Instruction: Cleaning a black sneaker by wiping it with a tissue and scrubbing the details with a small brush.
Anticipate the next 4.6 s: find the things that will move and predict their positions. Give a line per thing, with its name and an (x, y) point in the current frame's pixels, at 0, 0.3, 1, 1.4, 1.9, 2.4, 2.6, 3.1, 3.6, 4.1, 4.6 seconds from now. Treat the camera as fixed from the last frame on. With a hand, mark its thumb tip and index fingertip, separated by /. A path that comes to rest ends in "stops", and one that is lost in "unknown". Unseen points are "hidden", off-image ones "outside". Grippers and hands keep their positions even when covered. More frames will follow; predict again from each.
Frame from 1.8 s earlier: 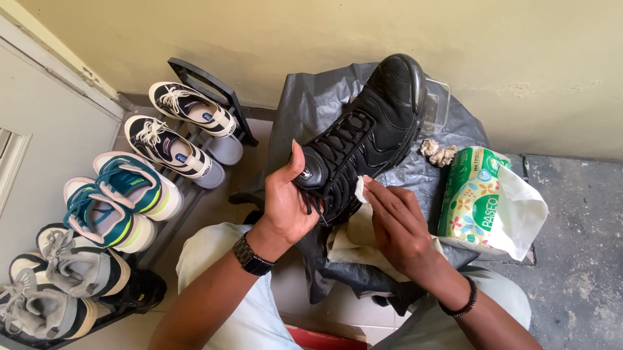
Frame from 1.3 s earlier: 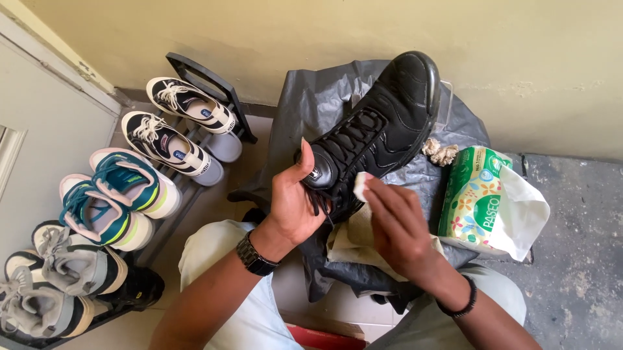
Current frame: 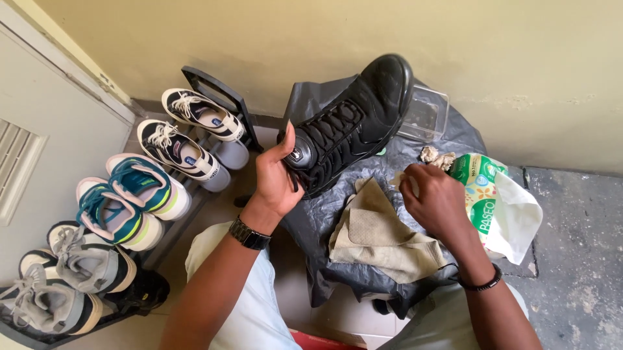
black sneaker: (348, 126) (352, 140) (430, 151) (442, 157) (405, 148) (403, 145) (408, 148) (394, 158) (388, 166) (406, 144) (411, 157)
left hand: (290, 124)/(322, 121) (294, 125)/(325, 127) (371, 93)/(367, 86) (325, 157)/(337, 124) (292, 147)/(321, 132) (292, 139)/(320, 128) (292, 139)/(322, 131) (292, 124)/(324, 129) (286, 133)/(327, 128) (293, 141)/(329, 134) (368, 200)/(351, 164)
right hand: (402, 181)/(405, 178) (397, 185)/(408, 168) (462, 161)/(461, 127) (490, 178)/(486, 140) (453, 193)/(447, 153) (456, 193)/(453, 151) (456, 201)/(457, 156) (423, 220)/(444, 184) (410, 239)/(431, 190) (455, 201)/(447, 165) (447, 170)/(412, 155)

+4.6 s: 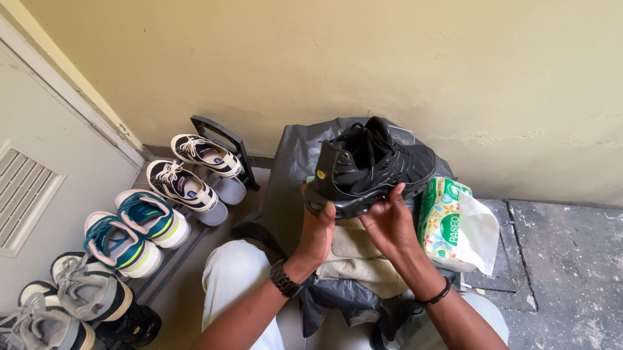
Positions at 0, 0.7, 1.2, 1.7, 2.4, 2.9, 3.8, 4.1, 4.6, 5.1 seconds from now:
black sneaker: (372, 169) (374, 202) (350, 169) (358, 149) (356, 179) (361, 178) (362, 180) (361, 184) (356, 189) (355, 205)
left hand: (338, 203)/(325, 178) (315, 176)/(351, 184) (306, 169)/(302, 142) (284, 164)/(283, 139) (296, 202)/(277, 157) (305, 208)/(282, 152) (301, 193)/(285, 152) (294, 191)/(284, 152) (306, 237)/(295, 161) (313, 194)/(325, 211)
right hand: (402, 179)/(375, 169) (424, 169)/(385, 156) (451, 176)/(414, 153) (419, 183)/(415, 161) (404, 220)/(416, 173) (407, 216)/(421, 172) (396, 201)/(411, 154) (398, 204)/(411, 161) (390, 186)/(403, 148) (395, 179)/(406, 145)

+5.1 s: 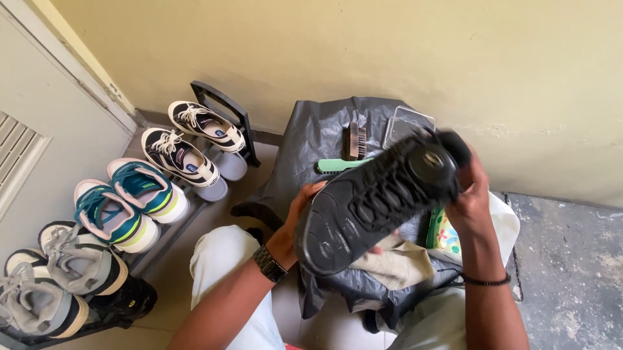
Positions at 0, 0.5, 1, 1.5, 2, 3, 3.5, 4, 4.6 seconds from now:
black sneaker: (380, 199) (387, 193) (392, 192) (388, 198) (378, 201) (381, 201) (379, 197) (362, 208) (333, 226)
left hand: (333, 183)/(345, 203) (338, 190)/(355, 189) (345, 198)/(369, 150) (363, 200)/(377, 159) (315, 206)/(336, 197) (339, 188)/(371, 181) (325, 190)/(360, 160) (329, 169)/(337, 143) (340, 187)/(340, 189)
right hand: (430, 176)/(445, 139) (433, 169)/(443, 154) (445, 164)/(446, 160) (426, 176)/(435, 174) (436, 184)/(439, 176) (426, 186)/(434, 176) (438, 200)/(447, 191) (397, 177)/(398, 168) (349, 185)/(348, 176)

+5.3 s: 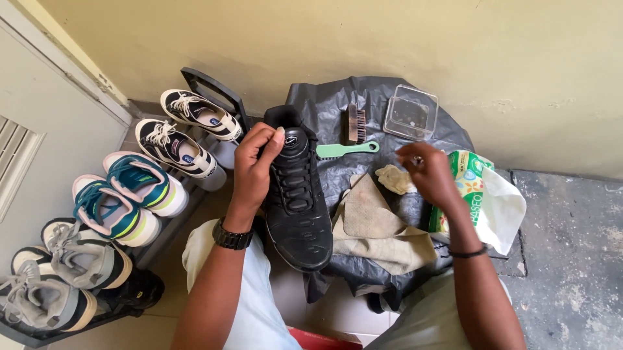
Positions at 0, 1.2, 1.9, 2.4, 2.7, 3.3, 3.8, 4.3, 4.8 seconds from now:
black sneaker: (295, 190) (300, 185) (300, 176) (301, 173) (300, 170) (303, 174) stops
small mint-green brush: (347, 150) (445, 106) (419, 115) (428, 110) (427, 116) (358, 190) (364, 195) (354, 198) (344, 195)
left hand: (279, 130)/(284, 154) (277, 128)/(275, 152) (273, 123)/(278, 146) (276, 126)/(275, 145) (271, 128)/(269, 151) (301, 137)/(288, 134) (300, 142)/(285, 135) stops
right hand: (401, 163)/(397, 155) (462, 120)/(463, 111) (435, 122)/(434, 117) (448, 117)/(449, 113) (469, 129)/(465, 123) (405, 201)/(396, 186) (396, 197)/(395, 189) (386, 197)/(385, 191) (372, 195)/(369, 192)

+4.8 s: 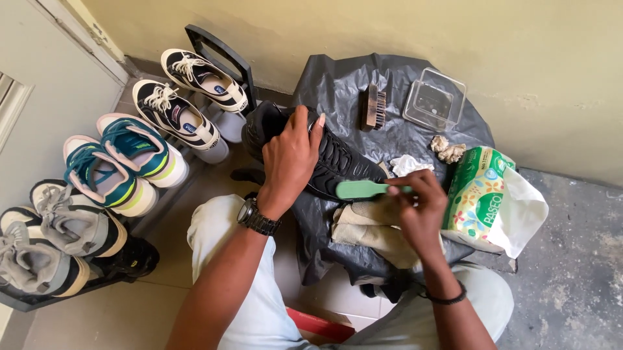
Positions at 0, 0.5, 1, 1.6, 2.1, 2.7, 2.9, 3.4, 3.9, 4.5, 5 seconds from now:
crumpled white tissue: (410, 165) (410, 165) (410, 165) (410, 165) (410, 165) (410, 165) (410, 165) (410, 165) (410, 165) (408, 167) (375, 184)
small mint-green brush: (372, 190) (363, 200) (368, 200) (403, 186) (398, 188) (391, 187) (377, 194) (396, 191) (445, 156) (438, 156) (438, 156)
right hand: (389, 187)/(387, 183) (374, 193)/(373, 189) (377, 189)/(377, 188) (413, 178)/(415, 174) (409, 180)/(410, 177) (402, 185)/(402, 179) (387, 190)/(388, 183) (405, 183)/(407, 180) (452, 172)/(452, 159) (411, 173)/(417, 167) (376, 195)/(366, 189)

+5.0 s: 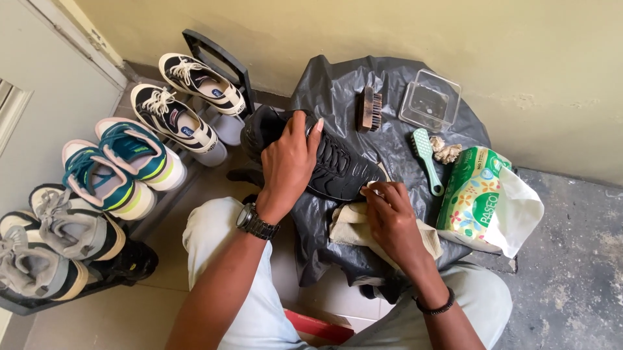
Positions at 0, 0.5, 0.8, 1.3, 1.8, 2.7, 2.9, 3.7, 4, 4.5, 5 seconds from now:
crumpled white tissue: (369, 187) (361, 188) (359, 184) (348, 190) (344, 198) (388, 182) (385, 187) hidden hidden hidden hidden
right hand: (369, 198)/(360, 191) (359, 195)/(355, 193) (362, 196)/(356, 189) (345, 200)/(338, 197) (344, 204)/(338, 201) (380, 183)/(372, 181) (377, 189)/(369, 187) (399, 188)/(389, 185) (388, 192)/(380, 190) (393, 191)/(387, 189) (379, 201)/(377, 199)

